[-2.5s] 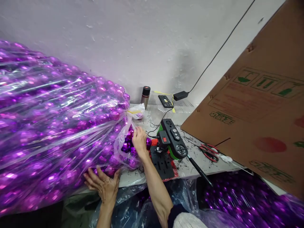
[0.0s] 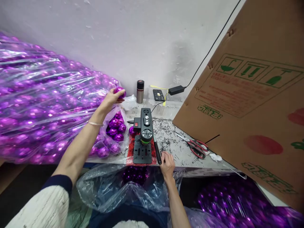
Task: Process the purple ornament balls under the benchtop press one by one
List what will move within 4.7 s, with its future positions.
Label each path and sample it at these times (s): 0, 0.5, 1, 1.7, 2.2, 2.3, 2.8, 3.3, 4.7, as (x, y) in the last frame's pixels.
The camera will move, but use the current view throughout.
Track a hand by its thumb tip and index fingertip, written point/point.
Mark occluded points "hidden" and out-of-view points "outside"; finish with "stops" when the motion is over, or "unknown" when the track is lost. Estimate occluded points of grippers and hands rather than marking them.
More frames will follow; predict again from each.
black press lever handle: (158, 153) (158, 153) (158, 153) (158, 153) (158, 153) (156, 152) (142, 145) (143, 153) (141, 162)
purple ornament ball: (119, 93) (125, 164) (131, 171) (139, 150) (143, 150) (143, 150) (144, 150) (145, 150) (141, 169)
left hand: (123, 91)/(120, 91) (123, 165)/(125, 154) (126, 168)/(131, 160) (141, 153)/(137, 145) (146, 154)/(143, 147) (146, 153)/(143, 146) (147, 153)/(143, 144) (147, 153)/(144, 145) (139, 154)/(135, 142)
right hand: (162, 156)/(160, 152) (136, 178)/(136, 165) (129, 178)/(136, 164) (147, 180)/(144, 176) (161, 170)/(158, 165) (165, 167)/(161, 160) (152, 154)/(148, 155) (154, 161)/(150, 164) (157, 149)/(152, 159)

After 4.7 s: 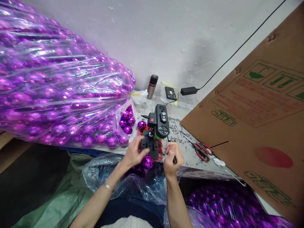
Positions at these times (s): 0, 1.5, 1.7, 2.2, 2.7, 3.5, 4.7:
black press lever handle: (173, 156) (181, 148) (180, 147) (180, 146) (172, 150) (170, 152) (175, 151)
purple ornament ball: (142, 126) (150, 143) (151, 145) (151, 145) (151, 146) (152, 146) hidden
left hand: (147, 148)/(144, 136) (152, 149)/(148, 139) (152, 150)/(149, 139) (151, 150)/(148, 139) (151, 151)/(147, 140) (150, 150)/(148, 140) (133, 134)/(132, 123)
right hand: (172, 146)/(165, 155) (174, 142)/(168, 152) (174, 143)/(168, 152) (172, 145)/(165, 152) (167, 155)/(160, 159) (167, 156)/(160, 160) (170, 150)/(163, 158)

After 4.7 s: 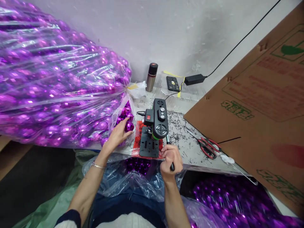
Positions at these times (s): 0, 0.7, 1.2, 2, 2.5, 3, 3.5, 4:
black press lever handle: (171, 162) (177, 160) (168, 163) (167, 162) (177, 159) (171, 161) (178, 159) (177, 160)
purple ornament ball: (129, 126) (150, 142) (151, 143) (152, 143) (148, 151) hidden hidden hidden
purple ornament ball: hidden hidden hidden hidden hidden (126, 113) (138, 135) (149, 142)
left hand: (131, 132)/(130, 120) (152, 147)/(149, 135) (153, 147)/(150, 136) (153, 147)/(150, 136) (151, 159)/(149, 143) (130, 120)/(134, 116) (141, 138)/(139, 128) (150, 147)/(147, 136)
right hand: (169, 152)/(162, 160) (173, 145)/(165, 155) (167, 156)/(160, 159) (167, 158)/(158, 159) (174, 146)/(166, 157) (170, 151)/(162, 160) (174, 144)/(166, 156) (174, 146)/(165, 156)

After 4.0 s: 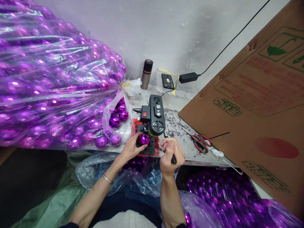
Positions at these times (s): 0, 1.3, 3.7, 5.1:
black press lever handle: (172, 156) (164, 160) (168, 158) (173, 155)
purple ornament ball: hidden hidden (131, 119) (147, 140)
left hand: (146, 145)/(143, 134) (150, 146)/(147, 135) (132, 116)/(132, 114) (149, 145)/(146, 135)
right hand: (169, 143)/(161, 153) (163, 154)/(156, 157) (167, 148)/(158, 156) (170, 142)/(162, 152)

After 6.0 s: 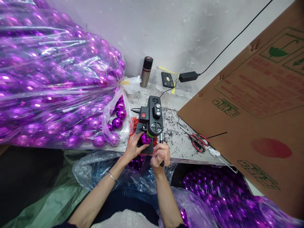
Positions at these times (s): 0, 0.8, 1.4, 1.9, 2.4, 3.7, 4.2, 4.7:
black press lever handle: (161, 158) (169, 157) (167, 157) (172, 155) (170, 156) (160, 159) (165, 159) (165, 159)
purple ornament ball: (117, 124) (117, 124) (120, 121) (136, 139) (146, 138) (146, 139) (143, 155) hidden
purple ornament ball: hidden hidden hidden (114, 125) (114, 125) (114, 125) (114, 125) (119, 120)
left hand: (150, 144)/(146, 134) (148, 147)/(145, 135) (123, 125)/(122, 115) (141, 141)/(137, 133) (148, 142)/(145, 131) (150, 143)/(146, 132) (133, 144)/(133, 134) (124, 124)/(120, 115)
right hand: (161, 154)/(154, 156) (168, 147)/(159, 155) (167, 147)/(158, 156) (170, 141)/(161, 153) (167, 144)/(160, 153) (162, 153)/(153, 157) (164, 149)/(156, 156) (164, 149)/(156, 156)

